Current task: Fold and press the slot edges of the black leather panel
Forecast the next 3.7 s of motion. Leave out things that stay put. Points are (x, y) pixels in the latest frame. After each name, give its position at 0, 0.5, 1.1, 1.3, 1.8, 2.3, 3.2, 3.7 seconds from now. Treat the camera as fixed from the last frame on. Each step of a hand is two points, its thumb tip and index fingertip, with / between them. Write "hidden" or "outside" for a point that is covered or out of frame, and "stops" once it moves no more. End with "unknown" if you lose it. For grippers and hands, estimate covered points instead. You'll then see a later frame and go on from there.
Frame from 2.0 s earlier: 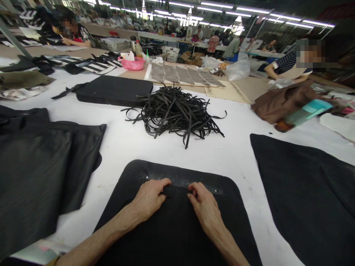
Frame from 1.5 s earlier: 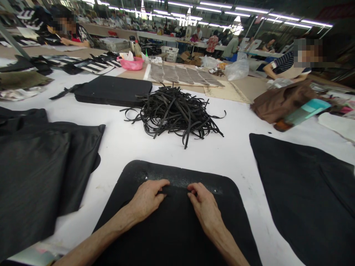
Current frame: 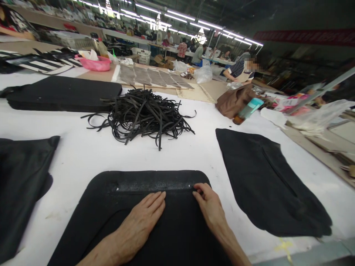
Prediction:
thin black strip: (109, 219) (109, 219) (109, 219) (109, 219) (109, 219) (109, 219) (109, 219) (43, 242)
left hand: (148, 217)/(169, 203) (153, 220)/(170, 204) (150, 218)/(169, 203) (150, 217)/(169, 203) (150, 217)/(169, 202) (147, 220)/(168, 203) (146, 228)/(157, 204) (72, 232)/(107, 203)
right hand: (197, 193)/(193, 189) (197, 192)/(197, 195) (196, 189)/(196, 191) (196, 188)/(196, 190) (196, 189)/(196, 192) (196, 188)/(195, 191) (189, 203)/(176, 192) (193, 204)/(184, 193)

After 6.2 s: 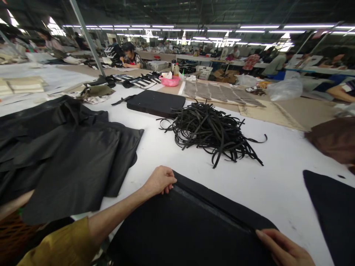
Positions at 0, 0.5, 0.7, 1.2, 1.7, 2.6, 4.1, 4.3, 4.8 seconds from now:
left hand: (175, 181)/(174, 182) (170, 182)/(170, 184) (170, 181)/(170, 184) (170, 181)/(170, 184) (173, 186)/(176, 189) (169, 196)/(190, 193) (162, 185)/(174, 178) (171, 194)/(185, 188) (189, 209)/(204, 200)

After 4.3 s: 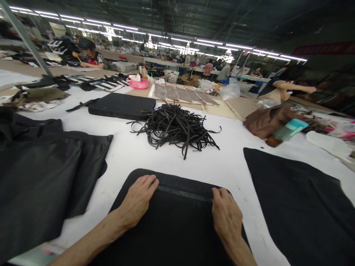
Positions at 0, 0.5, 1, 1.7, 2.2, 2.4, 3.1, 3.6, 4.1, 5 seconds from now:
black leather panel with slot: (174, 223) (174, 223) (174, 223) (174, 223) (182, 220) (181, 220) (177, 228) (175, 227) (176, 230) (178, 228)
left hand: (146, 191)/(160, 182) (165, 200)/(177, 188) (154, 198)/(170, 190) (123, 191)/(135, 182) (187, 243)/(191, 218) (185, 240)/(191, 213) (182, 238)/(192, 213) (195, 205)/(203, 204) (200, 207)/(205, 206) (193, 208)/(192, 210)
right hand: (215, 198)/(209, 193) (192, 202)/(185, 189) (214, 210)/(205, 195) (229, 206)/(224, 207) (184, 181)/(183, 177) (182, 183)/(186, 183) (204, 177)/(199, 173) (195, 180)/(193, 182) (217, 193)/(210, 186) (207, 204)/(201, 202)

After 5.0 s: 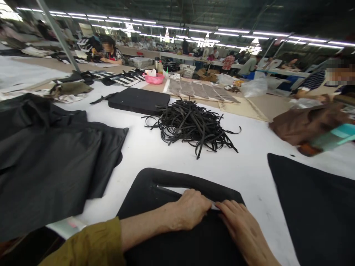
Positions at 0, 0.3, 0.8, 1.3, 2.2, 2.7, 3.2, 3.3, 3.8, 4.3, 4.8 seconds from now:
black leather panel with slot: (186, 228) (181, 226) (183, 230) (183, 226) (184, 220) stops
left hand: (205, 212)/(204, 214) (166, 193)/(168, 197) (156, 193)/(164, 192) (157, 187)/(161, 178) (161, 187)/(169, 188) (162, 187)/(165, 190) (159, 184)/(161, 191) (158, 185)/(161, 191) (153, 189)/(158, 193) (156, 188)/(158, 193) (155, 188)/(162, 190)
right hand: (222, 211)/(214, 207) (221, 211)/(217, 214) (209, 211)/(202, 214) (190, 199)/(184, 203) (176, 190)/(171, 193) (175, 193)/(170, 193) (176, 194)/(170, 193) (176, 195)/(169, 193) (176, 198)/(170, 195) (175, 197)/(167, 192) (178, 200)/(170, 192)

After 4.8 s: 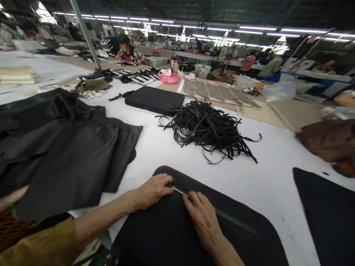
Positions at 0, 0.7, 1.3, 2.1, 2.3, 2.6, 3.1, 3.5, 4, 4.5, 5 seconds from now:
black leather panel with slot: (195, 229) (196, 235) (197, 237) (199, 239) (199, 238) (198, 236) (200, 238) (202, 237) (200, 231) (198, 224) (200, 223)
left hand: (167, 190)/(174, 193) (177, 210)/(185, 203) (183, 210)/(196, 201) (196, 218)/(214, 211) (199, 217)/(216, 210) (208, 225)/(215, 218) (217, 227)/(230, 219) (192, 227)/(206, 218) (177, 181)/(183, 186) (178, 180)/(183, 185) (183, 184)/(182, 186)
right hand: (190, 206)/(182, 196) (193, 207)/(190, 205) (208, 215)/(203, 212) (236, 233)/(227, 224) (247, 239)/(237, 230) (264, 246)/(251, 240) (267, 253)/(247, 230) (271, 249)/(258, 235) (200, 198)/(193, 194) (191, 190)/(185, 190) (191, 184)/(188, 188)

